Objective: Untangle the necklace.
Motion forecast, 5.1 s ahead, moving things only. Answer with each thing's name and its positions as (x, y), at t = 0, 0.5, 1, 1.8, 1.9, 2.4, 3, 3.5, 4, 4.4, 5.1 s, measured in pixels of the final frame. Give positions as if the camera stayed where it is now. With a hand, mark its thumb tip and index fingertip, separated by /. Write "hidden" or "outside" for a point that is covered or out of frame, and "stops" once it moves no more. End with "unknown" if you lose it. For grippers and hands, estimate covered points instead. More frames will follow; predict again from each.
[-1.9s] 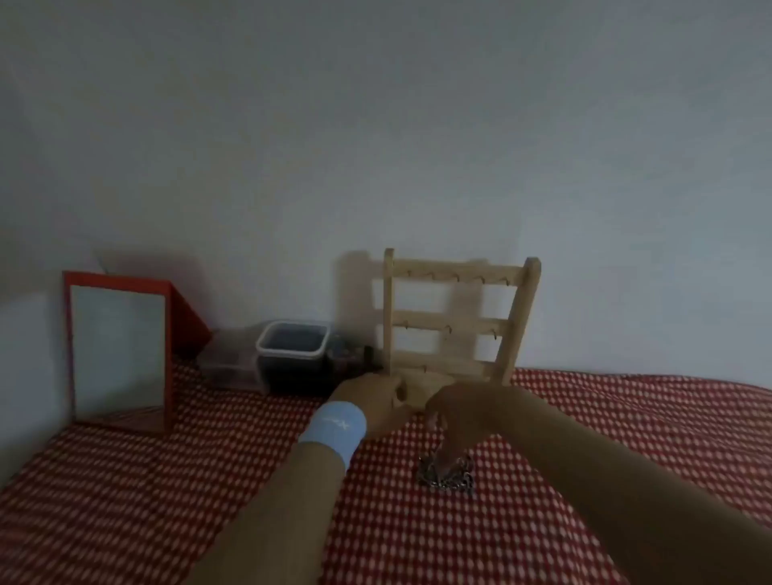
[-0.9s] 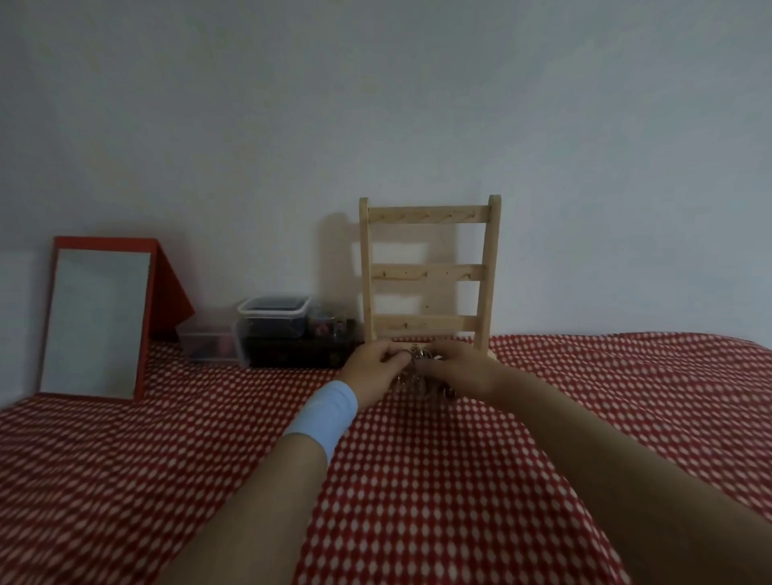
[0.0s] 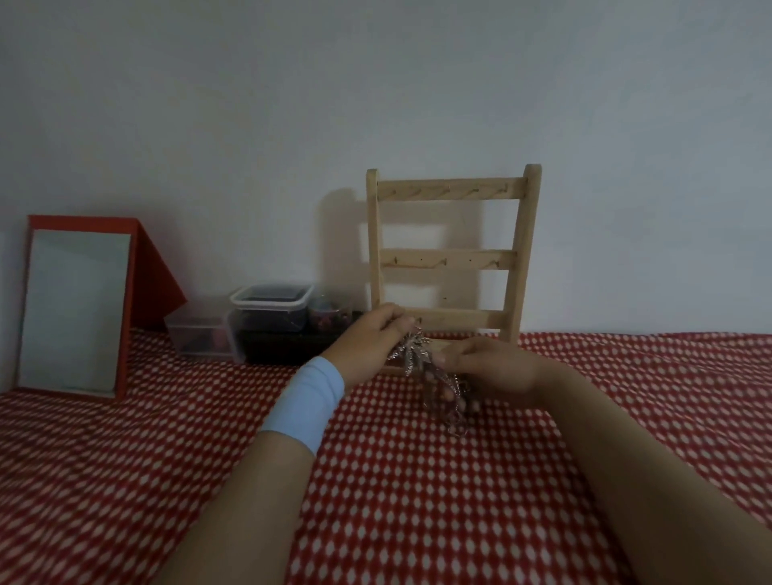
tangled metal necklace chains: (434, 376) (426, 366) (428, 377) (428, 383) (426, 381) (423, 374) (397, 375) (404, 385) (389, 396) (389, 394) (404, 386)
left hand: (412, 314)/(420, 329) (432, 302)/(432, 313) (420, 336)/(430, 341) (427, 337)/(426, 355) (422, 320)/(427, 333) (412, 325)/(404, 343) (393, 344)/(376, 366) (407, 366)/(433, 374) (409, 382)/(417, 363) (410, 366)/(415, 353) (417, 349)/(426, 349)
right hand: (426, 353)/(429, 387) (429, 328)/(421, 338) (427, 328)/(448, 347) (419, 324)/(415, 341) (428, 308)/(431, 325) (440, 342)/(433, 344) (453, 329)/(452, 335) (461, 362)/(440, 351) (429, 360)/(423, 367) (416, 363)/(420, 364) (426, 341)/(424, 361)

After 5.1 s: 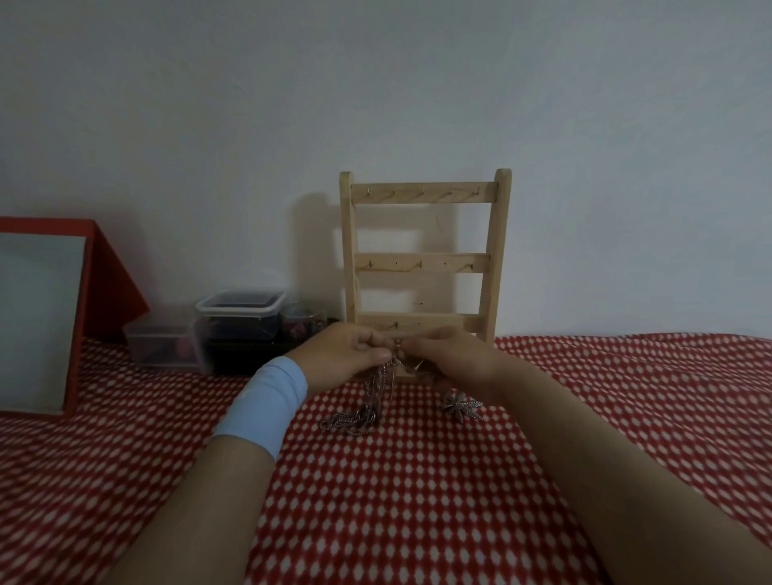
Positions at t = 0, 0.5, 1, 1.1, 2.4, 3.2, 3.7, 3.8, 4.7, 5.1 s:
tangled metal necklace chains: (379, 392) (381, 393) (376, 381) (375, 374) (434, 405) (398, 384) (353, 388) (345, 380) (368, 406) (368, 397)
left hand: (392, 353)/(401, 353) (395, 357)/(395, 348) (364, 346)/(367, 355) (363, 335)/(367, 347) (429, 377)/(443, 390) (407, 334)/(414, 343) (358, 363)/(344, 387) (339, 352)/(335, 377) (379, 393)/(388, 394) (380, 386)/(388, 365)
right hand: (402, 345)/(400, 366) (395, 355)/(397, 362) (423, 330)/(416, 347) (421, 332)/(417, 348) (449, 363)/(434, 354) (429, 348)/(406, 345) (444, 296)/(434, 306) (446, 318)/(437, 327) (419, 382)/(416, 387) (393, 367)/(391, 378)

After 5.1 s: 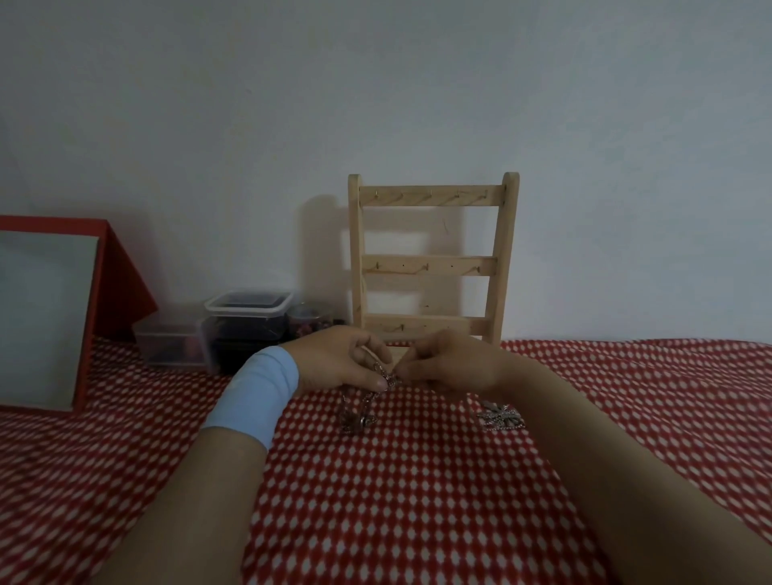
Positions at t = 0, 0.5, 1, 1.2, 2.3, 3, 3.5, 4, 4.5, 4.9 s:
tangled metal necklace chains: (374, 398) (381, 393) (390, 388) (389, 386) (399, 391) (396, 415) (422, 422) (437, 426) (413, 422) (420, 420)
left hand: (386, 388)/(394, 366) (394, 331)/(387, 364) (390, 304)/(371, 344) (391, 317)/(387, 331) (348, 347)/(380, 359) (365, 387)/(357, 380) (408, 369)/(420, 387) (431, 418)/(432, 417) (338, 350)/(333, 361) (405, 360)/(411, 369)
right hand: (399, 369)/(397, 379) (397, 357)/(395, 378) (393, 356)/(405, 376) (395, 352)/(394, 365) (426, 332)/(418, 346) (435, 383)/(429, 388) (460, 381)/(439, 370) (463, 403)/(443, 408) (486, 422)/(439, 397) (464, 436)/(452, 407)

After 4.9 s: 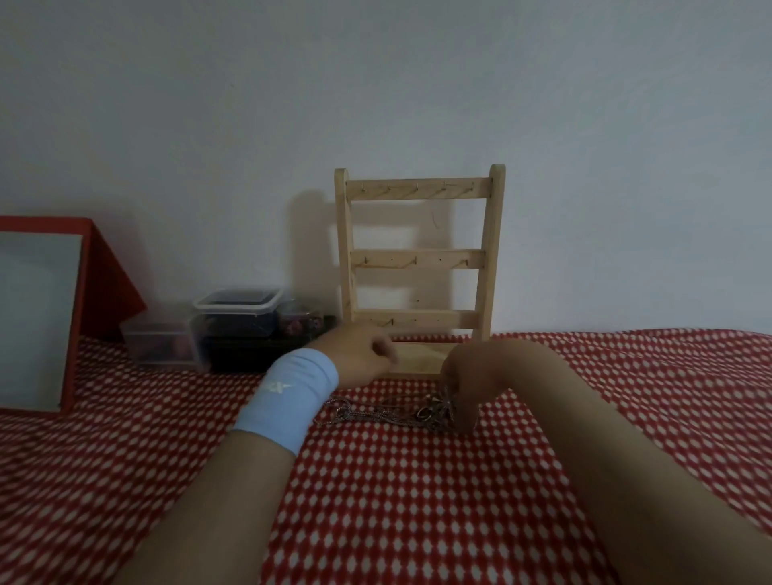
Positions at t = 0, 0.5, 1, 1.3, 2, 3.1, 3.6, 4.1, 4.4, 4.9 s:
tangled metal necklace chains: (410, 414) (396, 384) (350, 368) (344, 386) (348, 402) (378, 390) (391, 381) (376, 369) (395, 376) (387, 391)
left hand: (394, 354)/(400, 363) (404, 330)/(418, 345) (347, 360)/(338, 379) (342, 362)/(341, 383) (371, 387)/(360, 404) (354, 374)/(358, 375) (395, 357)/(399, 355) (381, 323)/(387, 344) (361, 363)/(377, 353) (356, 358)/(379, 356)
right hand: (454, 429)/(443, 400) (416, 344)/(419, 343) (416, 303)/(401, 312) (444, 378)/(455, 377) (397, 362)/(396, 371) (391, 361)/(390, 374) (405, 330)/(407, 347) (371, 357)/(374, 351) (398, 343)/(400, 353) (400, 381)/(404, 391)

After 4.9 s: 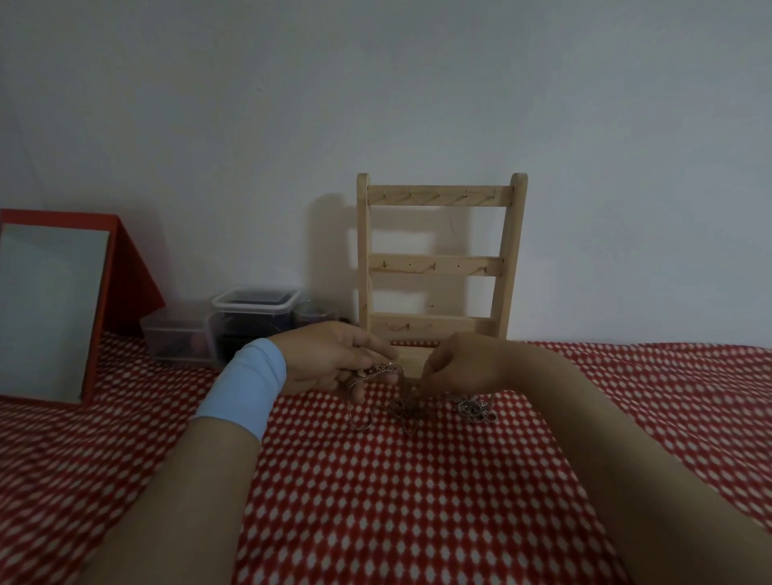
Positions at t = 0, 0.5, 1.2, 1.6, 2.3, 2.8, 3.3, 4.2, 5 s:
tangled metal necklace chains: (404, 396) (412, 400) (422, 398) (416, 395) (418, 398) (421, 402) (416, 401) stops
left hand: (373, 361)/(396, 359) (378, 369)/(383, 359) (375, 330)/(385, 342) (377, 330)/(389, 338) (394, 352)/(403, 347) (406, 353)/(408, 351) (390, 361)/(398, 360) (400, 340)/(397, 333) (390, 340)/(393, 339)
right hand: (416, 386)/(420, 396) (404, 367)/(395, 368) (403, 351)/(396, 351) (402, 342)/(400, 352) (414, 341)/(411, 350) (405, 333)/(405, 355) (406, 336)/(394, 355) (405, 328)/(394, 344) (404, 354)/(413, 349)

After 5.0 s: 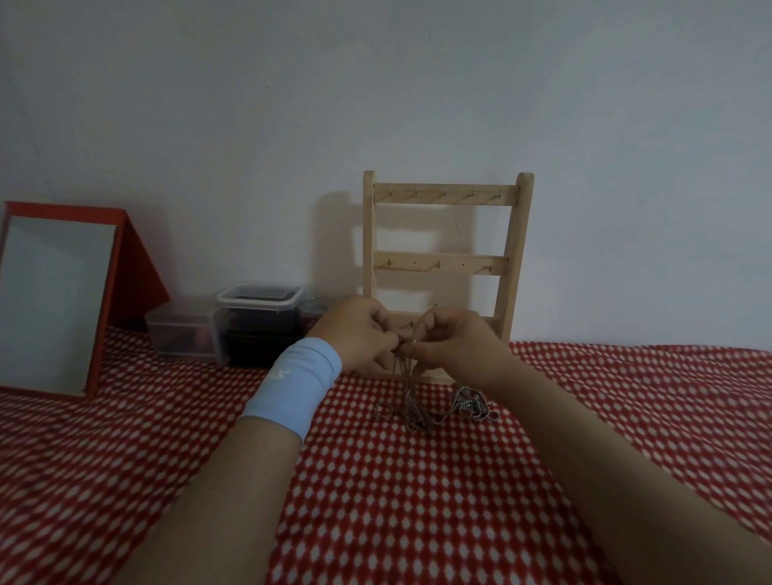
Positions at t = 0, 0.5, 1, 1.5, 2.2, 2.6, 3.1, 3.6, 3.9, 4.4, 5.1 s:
tangled metal necklace chains: (417, 396) (416, 394) (415, 391) (418, 390) (412, 392) (415, 397) (411, 394) (407, 389) (428, 402) (422, 397) (402, 408)
left hand: (393, 337)/(397, 336) (394, 329)/(401, 326) (398, 333)/(406, 327) (399, 334)/(404, 323) (394, 317)/(401, 304) (426, 358)/(399, 329) (397, 322)/(398, 332) (392, 298)/(395, 317) (385, 304)/(384, 331) (383, 301)/(383, 330) (363, 318)/(341, 348)
right hand: (408, 351)/(417, 346) (406, 341)/(407, 339) (407, 332)/(403, 329) (414, 325)/(413, 312) (399, 341)/(392, 347) (401, 326)/(398, 335) (404, 331)/(394, 333) (391, 333)/(386, 335) (388, 340)/(391, 355) (393, 353)/(391, 357) (401, 389)/(387, 380)

